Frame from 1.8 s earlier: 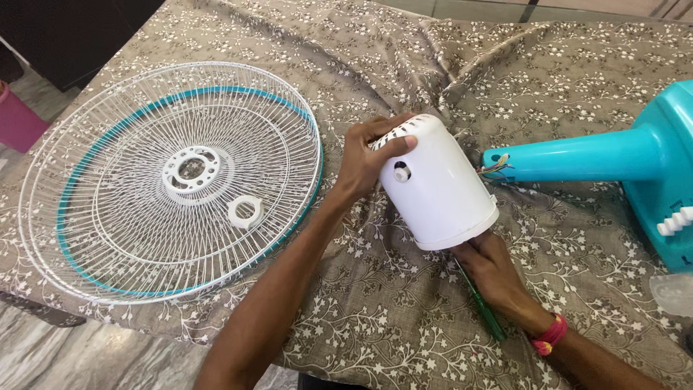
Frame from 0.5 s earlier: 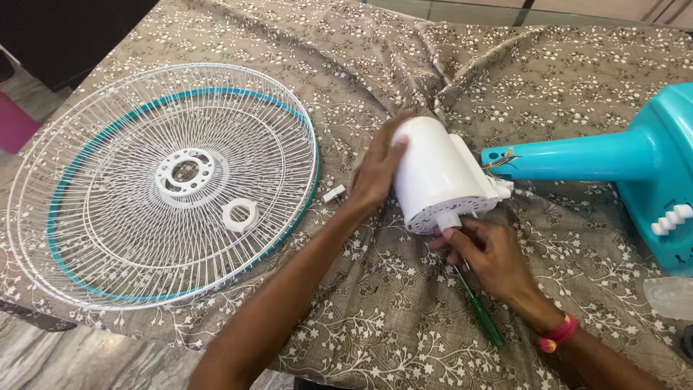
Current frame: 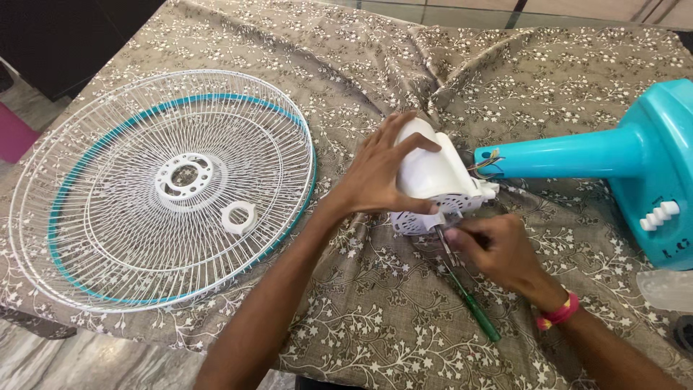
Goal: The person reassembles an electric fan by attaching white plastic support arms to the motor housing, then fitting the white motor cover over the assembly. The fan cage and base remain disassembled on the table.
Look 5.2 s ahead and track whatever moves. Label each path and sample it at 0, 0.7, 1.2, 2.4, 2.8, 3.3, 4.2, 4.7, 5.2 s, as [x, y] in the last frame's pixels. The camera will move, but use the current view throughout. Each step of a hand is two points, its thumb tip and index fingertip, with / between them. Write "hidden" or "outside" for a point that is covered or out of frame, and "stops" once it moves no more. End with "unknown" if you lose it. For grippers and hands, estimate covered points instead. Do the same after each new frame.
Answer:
white fan motor housing with metal shaft: [435, 180] [428, 181] [443, 180] [448, 170] [450, 171] [456, 169] [459, 166] [455, 165] [453, 169]
left hand: [432, 212]/[433, 148] [397, 227]/[414, 129] [422, 206]/[424, 130] [402, 125]/[416, 136] [402, 128]/[410, 157] [454, 193]/[446, 128] [464, 184]/[453, 137] [455, 170]/[452, 141] [453, 165]/[451, 140]
right hand: [454, 228]/[461, 242] [464, 204]/[466, 175] [488, 185]/[485, 173] [468, 203]/[503, 154] [475, 192]/[507, 146] [473, 199]/[491, 145] [464, 174]/[489, 135] [461, 165]/[489, 140] [461, 160]/[489, 143]

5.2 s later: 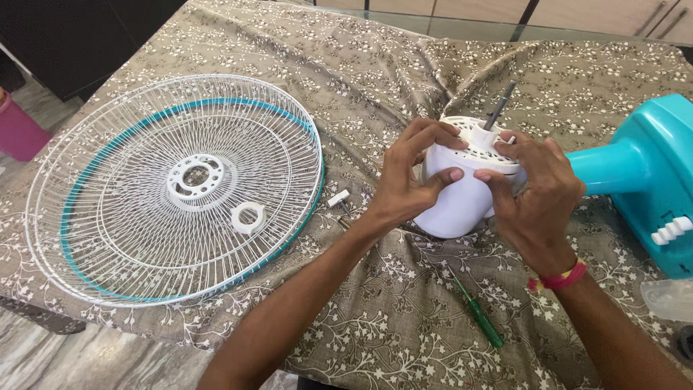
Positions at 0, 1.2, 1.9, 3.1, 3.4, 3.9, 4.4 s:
white fan motor housing with metal shaft: [463, 178] [479, 176] [473, 172] [466, 173] stops
left hand: [465, 173]/[463, 149] [476, 226]/[461, 156] [473, 210]/[462, 164] [426, 150]/[439, 144] [432, 150]/[422, 137] [430, 151]/[432, 137] [429, 151]/[431, 141]
right hand: [472, 169]/[501, 152] [471, 217]/[475, 182] [464, 202]/[474, 188] [455, 213]/[476, 174] [470, 212]/[515, 145] [497, 197]/[533, 157] [522, 177]/[535, 158]

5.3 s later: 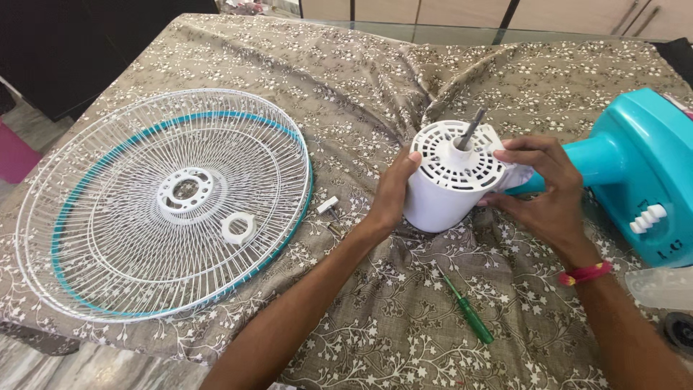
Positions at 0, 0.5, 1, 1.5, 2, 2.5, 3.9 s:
white fan motor housing with metal shaft: [450, 177] [465, 181] [468, 184] [473, 187] [472, 187] [454, 200] [431, 179]
left hand: [415, 156]/[421, 143] [452, 235]/[435, 142] [453, 235]/[436, 134] [454, 237]/[442, 145] [459, 245]/[436, 132] [442, 231]/[446, 170] [435, 229]/[446, 170]
right hand: [479, 201]/[498, 153] [483, 214]/[513, 135] [486, 215]/[512, 143] [488, 217]/[506, 142] [486, 219]/[513, 146] [467, 219]/[490, 179] [515, 194]/[510, 147]

